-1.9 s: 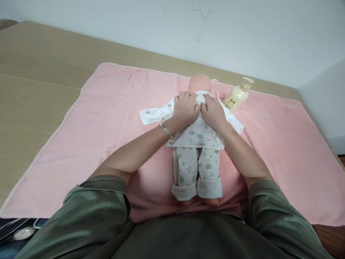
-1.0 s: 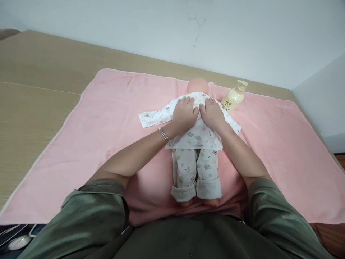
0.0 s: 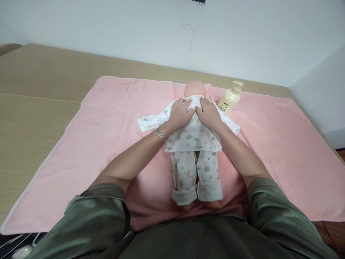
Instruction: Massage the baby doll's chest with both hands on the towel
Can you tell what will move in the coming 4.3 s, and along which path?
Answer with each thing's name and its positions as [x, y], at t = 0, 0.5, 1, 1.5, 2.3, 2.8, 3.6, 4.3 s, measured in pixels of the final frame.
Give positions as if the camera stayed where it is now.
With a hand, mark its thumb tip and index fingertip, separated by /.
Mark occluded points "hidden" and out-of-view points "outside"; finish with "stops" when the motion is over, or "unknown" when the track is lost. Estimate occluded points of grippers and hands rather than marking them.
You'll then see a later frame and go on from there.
left hand: [190, 109]/[192, 101] [191, 109]/[190, 101] [194, 112]/[194, 107] [191, 109]/[191, 108] [187, 108]/[190, 102] [187, 108]/[189, 102] [195, 90]/[198, 90] [214, 75]/[225, 82]
right hand: [196, 107]/[199, 99] [196, 107]/[199, 99] [198, 105]/[201, 100] [197, 106]/[199, 103] [199, 105]/[197, 94] [195, 110]/[194, 99] [220, 100]/[214, 89] [236, 93]/[232, 82]

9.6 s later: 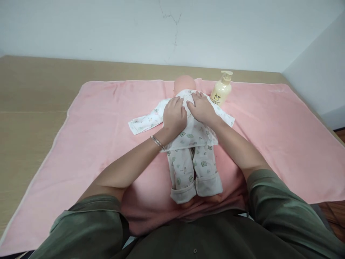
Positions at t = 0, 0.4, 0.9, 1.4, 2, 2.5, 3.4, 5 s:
right hand: [188, 102]/[191, 95] [188, 107]/[185, 107] [188, 106]/[189, 102] [189, 106]/[189, 98] [188, 108]/[187, 101] [188, 102]/[190, 94] [187, 105]/[182, 96] [222, 81]/[222, 72]

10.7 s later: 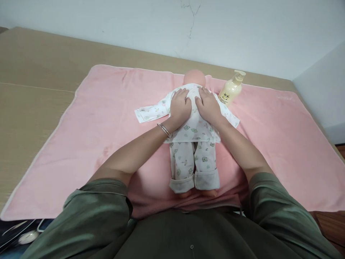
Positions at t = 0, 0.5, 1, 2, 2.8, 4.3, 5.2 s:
right hand: [196, 97]/[198, 89] [197, 97]/[197, 88] [197, 96]/[197, 88] [198, 100]/[200, 92] [198, 102]/[197, 100] [200, 95]/[197, 78] [190, 101]/[185, 91]

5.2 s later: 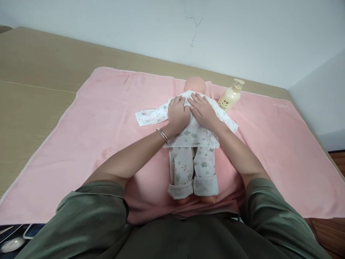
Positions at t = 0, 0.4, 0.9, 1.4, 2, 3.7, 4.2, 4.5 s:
left hand: [184, 106]/[187, 99] [195, 89]/[201, 87] [218, 66]/[235, 69] [215, 82]/[224, 86] [198, 73]/[208, 76] [218, 95]/[239, 82] [219, 96]/[217, 72] [218, 95]/[226, 82]
right hand: [191, 106]/[187, 96] [209, 102]/[206, 86] [233, 82]/[233, 75] [227, 78]/[231, 79] [229, 83]/[232, 79] [232, 89]/[221, 61] [220, 101]/[216, 64] [224, 107]/[219, 75]

